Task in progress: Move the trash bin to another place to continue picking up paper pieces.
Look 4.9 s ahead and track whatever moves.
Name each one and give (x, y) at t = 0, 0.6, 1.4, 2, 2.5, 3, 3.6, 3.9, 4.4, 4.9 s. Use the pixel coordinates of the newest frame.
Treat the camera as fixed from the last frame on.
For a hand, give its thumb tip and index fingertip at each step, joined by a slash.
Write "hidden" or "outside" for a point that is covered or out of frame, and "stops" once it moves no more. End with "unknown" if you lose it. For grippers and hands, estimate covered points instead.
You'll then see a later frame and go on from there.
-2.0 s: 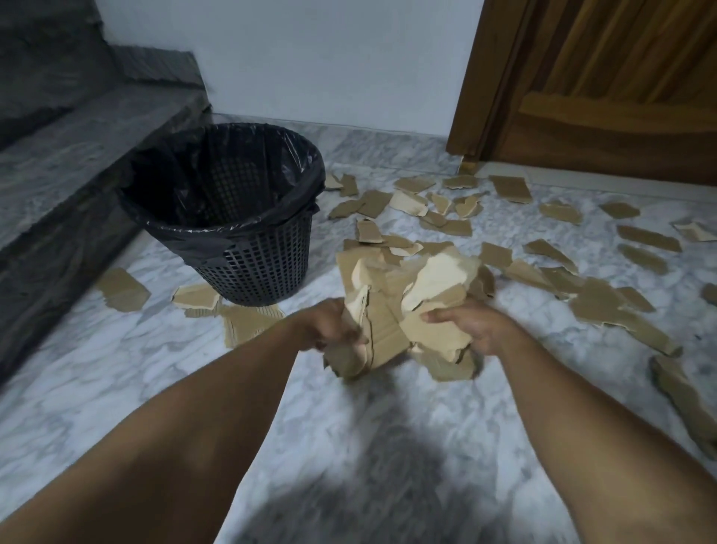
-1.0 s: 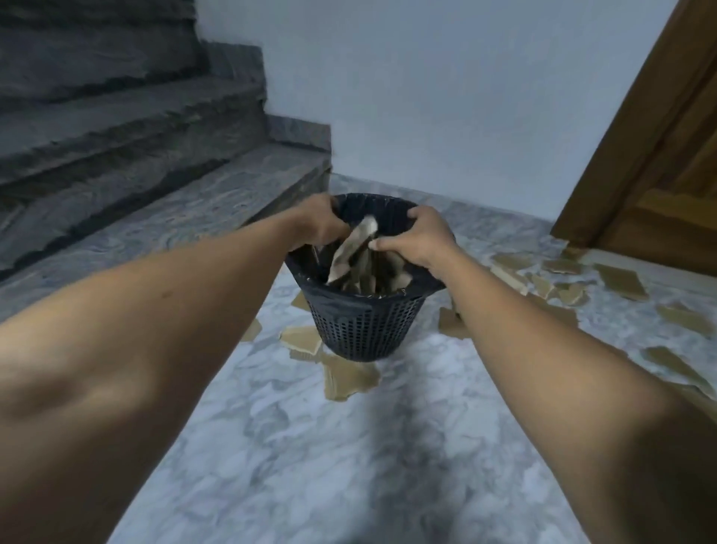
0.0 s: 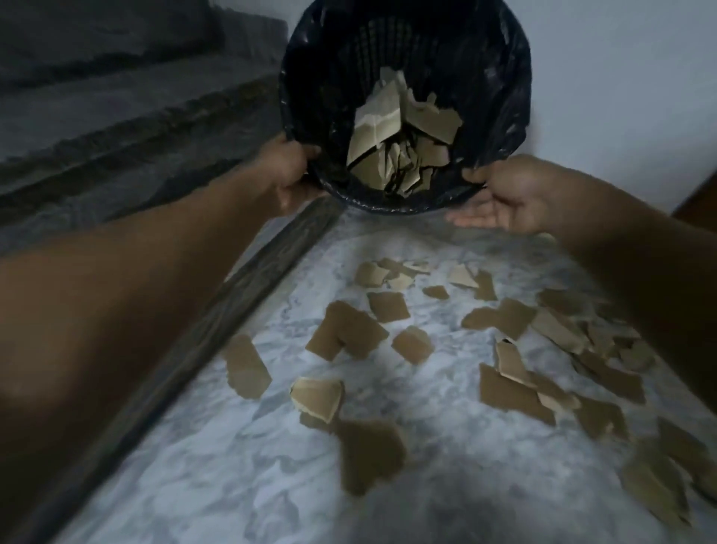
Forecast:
black mesh trash bin with liner: (403, 101) (403, 187) (389, 186) (380, 205) stops
small stack of torn cardboard pieces: hidden hidden hidden (356, 338) (373, 355) (388, 363) (378, 449) (381, 446) (375, 353) (334, 367)
large handful of torn cardboard pieces: hidden hidden hidden (402, 339) (414, 369) (429, 382) (432, 377) (429, 376) (419, 366) (388, 380)
left hand: (316, 155)/(322, 140) (354, 224)/(350, 209) (355, 189)/(337, 180) (372, 307)/(365, 288) (392, 329)/(376, 310) (387, 376)/(382, 341) (370, 469)/(374, 426) (360, 456)/(384, 405) (378, 361)/(364, 329) (322, 388)/(340, 340)
right hand: (455, 176)/(449, 193) (441, 232)/(434, 240) (443, 198)/(431, 209) (385, 323)/(391, 313) (401, 334)/(404, 332) (420, 370)/(438, 372) (411, 355)/(436, 343) (407, 385)/(431, 354) (409, 354)/(423, 353) (392, 377)/(388, 351)

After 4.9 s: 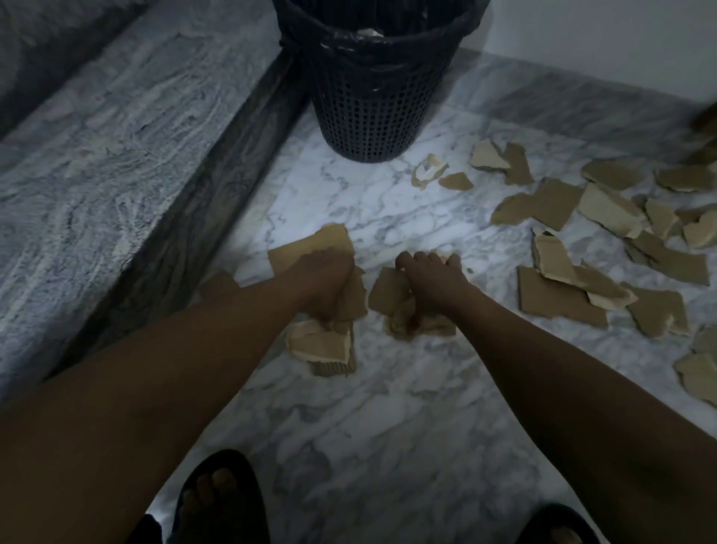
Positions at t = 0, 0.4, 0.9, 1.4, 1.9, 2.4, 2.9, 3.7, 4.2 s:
small stack of torn cardboard pieces: (342, 297) (355, 264) (362, 321) (237, 288) (298, 268) (389, 266) (361, 245) (417, 248) (363, 227)
large handful of torn cardboard pieces: (409, 303) (431, 262) (422, 289) (307, 258) (372, 268) (509, 274) (446, 251) (451, 253) (440, 260)
left hand: (332, 325)/(344, 263) (352, 289)/(342, 240) (357, 351)/(352, 284) (270, 284)/(245, 281) (320, 285)/(287, 257) (399, 275)/(383, 265) (383, 264)/(357, 246) (428, 269)/(418, 243) (384, 229)/(365, 230)
right hand: (414, 299)/(406, 268) (410, 273)/(435, 244) (410, 294)/(431, 261) (312, 269)/(315, 245) (364, 270)/(384, 244) (496, 255)/(523, 257) (429, 224)/(449, 221) (444, 222)/(446, 244) (442, 241)/(443, 252)

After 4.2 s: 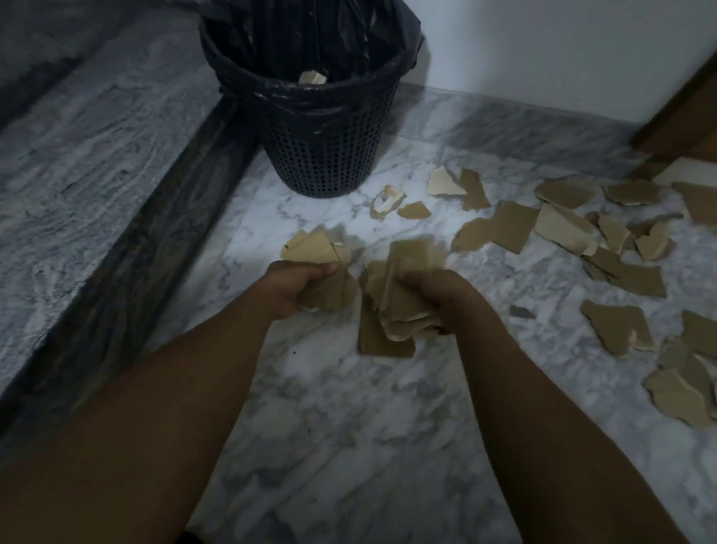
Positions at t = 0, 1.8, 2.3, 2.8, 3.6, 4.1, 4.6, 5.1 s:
small stack of torn cardboard pieces: (319, 267) (411, 254) (401, 220) (401, 218) (398, 223) (408, 170) outside (291, 72)
large handful of torn cardboard pieces: (401, 294) (447, 286) (496, 255) (514, 249) (447, 237) (474, 202) outside (322, 72)
left hand: (339, 268)/(322, 269) (401, 246)/(410, 217) (408, 236)/(395, 198) (405, 218)/(399, 211) (406, 213)/(391, 213) (410, 177)/(402, 177) outside (269, 31)/(219, 2)
right hand: (401, 275)/(404, 285) (437, 255)/(444, 240) (496, 225)/(519, 233) (501, 221)/(528, 234) (440, 198)/(473, 206) (473, 160)/(480, 170) outside (337, 25)/(371, 21)

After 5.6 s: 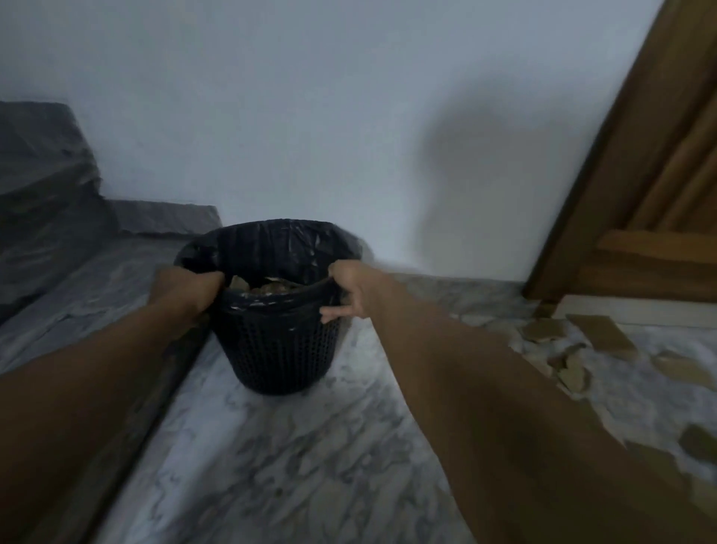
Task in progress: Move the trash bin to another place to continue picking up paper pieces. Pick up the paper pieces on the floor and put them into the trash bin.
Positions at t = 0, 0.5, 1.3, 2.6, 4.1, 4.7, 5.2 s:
black mesh trash bin with liner: (274, 303) (590, 299) outside (716, 275) stops
handful of brown cardboard scraps: hidden hidden hidden (581, 464) (508, 345) (563, 349) (550, 332)
handful of corrugated cardboard scraps: hidden hidden hidden (665, 487) (562, 363) (645, 373) (550, 380)
left hand: (225, 275)/(207, 285) (549, 263)/(546, 267) (659, 283)/(642, 261) (579, 473)/(615, 471) (532, 337)/(509, 331) (575, 340)/(557, 335) (559, 317)/(541, 311)
right hand: (330, 276)/(327, 288) (698, 281)/(679, 293) outside (683, 500)/(694, 507) (561, 362)/(579, 375) (647, 372)/(652, 390) (549, 383)/(569, 379)

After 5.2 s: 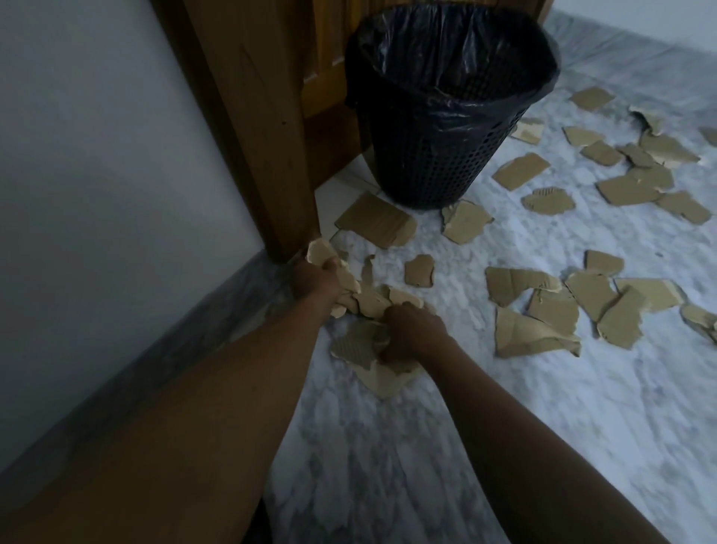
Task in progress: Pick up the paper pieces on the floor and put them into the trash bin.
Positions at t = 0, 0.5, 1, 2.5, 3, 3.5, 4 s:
handful of brown cardboard scraps: (336, 278) (340, 287) (361, 280) (357, 275) (387, 240) (389, 243) (371, 290)
handful of corrugated cardboard scraps: (375, 345) (406, 328) (435, 276) (418, 311) (462, 244) (448, 231) (423, 310)
left hand: (334, 257)/(310, 254) (363, 292)/(299, 264) (374, 284)/(349, 256) (390, 260)/(348, 264) (391, 226)/(359, 213) (398, 238)/(358, 208) (385, 299)/(367, 255)
right hand: (378, 357)/(388, 322) (405, 336)/(427, 308) (437, 278)/(443, 290) (410, 318)/(422, 296) (454, 245)/(465, 239) (434, 229)/(466, 214) (414, 310)/(434, 284)

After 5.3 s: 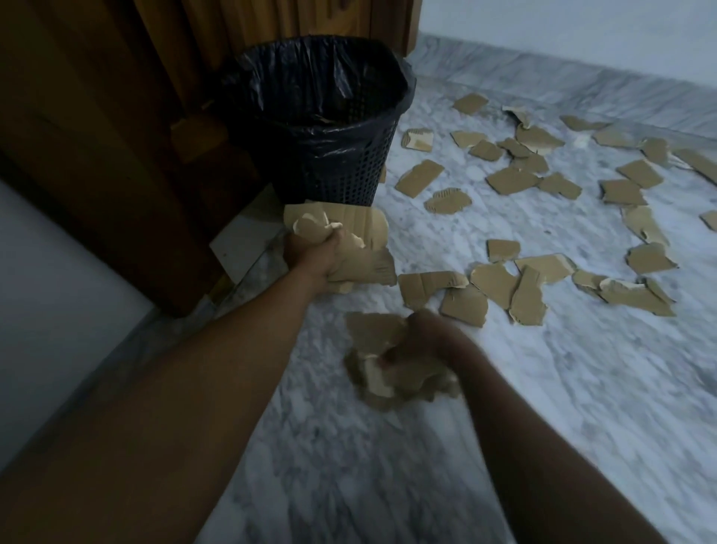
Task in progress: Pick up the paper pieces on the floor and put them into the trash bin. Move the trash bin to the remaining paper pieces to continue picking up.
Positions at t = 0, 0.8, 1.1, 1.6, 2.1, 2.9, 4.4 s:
black mesh trash bin with liner: (320, 126) (320, 126) (320, 126) (320, 126) (320, 126) (320, 126) (363, 71)
handful of brown cardboard scraps: (339, 245) (421, 294) (410, 323) (346, 318) (357, 356) (333, 293) (371, 62)
handful of corrugated cardboard scraps: (394, 359) (515, 361) (521, 304) (432, 327) (466, 324) (407, 341) (399, 68)
left hand: (342, 226)/(305, 229) (442, 274)/(421, 256) (426, 314)/(409, 282) (356, 309)/(354, 307) (367, 337)/(347, 314) (340, 293)/(319, 264) (334, 75)/(279, 62)
right hand: (373, 359)/(405, 338) (496, 354)/(511, 341) (497, 290)/(526, 292) (411, 329)/(432, 317) (451, 312)/(495, 313) (397, 323)/(417, 315) (432, 77)/(422, 84)

